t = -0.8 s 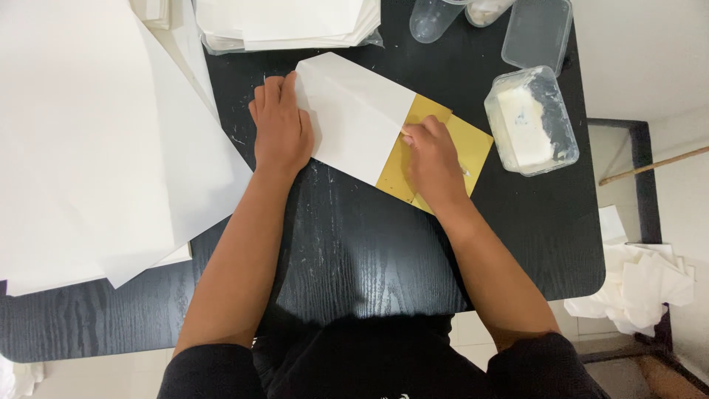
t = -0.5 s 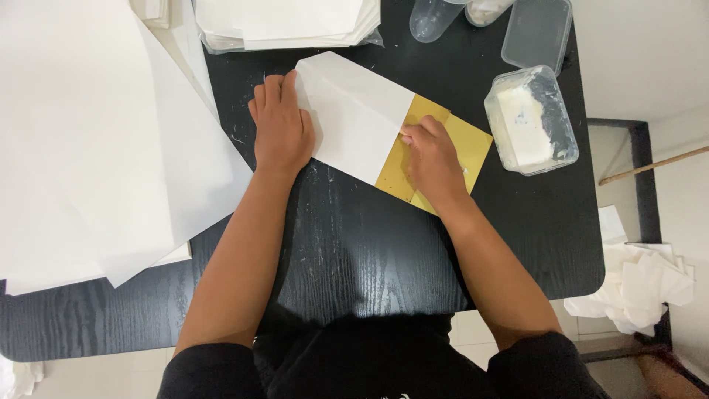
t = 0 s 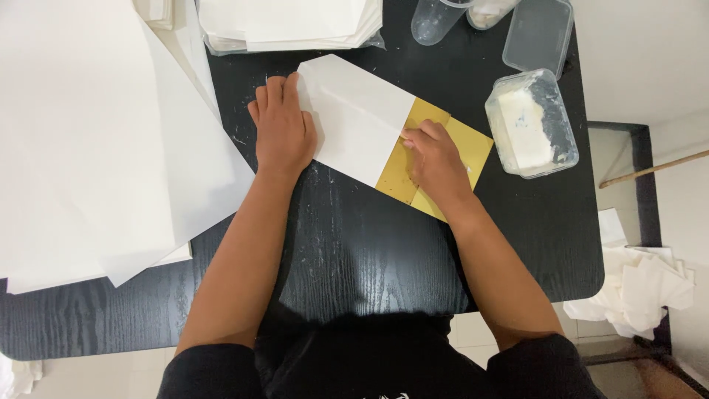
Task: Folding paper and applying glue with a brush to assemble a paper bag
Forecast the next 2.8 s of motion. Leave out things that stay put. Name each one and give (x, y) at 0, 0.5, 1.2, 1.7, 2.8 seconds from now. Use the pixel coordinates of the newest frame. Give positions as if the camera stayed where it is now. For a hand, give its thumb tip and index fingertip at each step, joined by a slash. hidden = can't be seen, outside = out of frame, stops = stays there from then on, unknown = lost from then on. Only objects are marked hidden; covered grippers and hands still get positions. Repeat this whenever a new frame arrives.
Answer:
wooden glue brush: (434, 153) (434, 150) (439, 153) (497, 197) (550, 125)
left hand: (298, 117)/(296, 80) (298, 116)/(297, 78) (300, 98)/(298, 78) (339, 107)/(308, 77) (433, 161)/(432, 139)
right hand: (417, 146)/(402, 134) (414, 149)/(397, 148) (422, 152)/(412, 161) (514, 221)/(500, 205) (570, 131)/(542, 106)

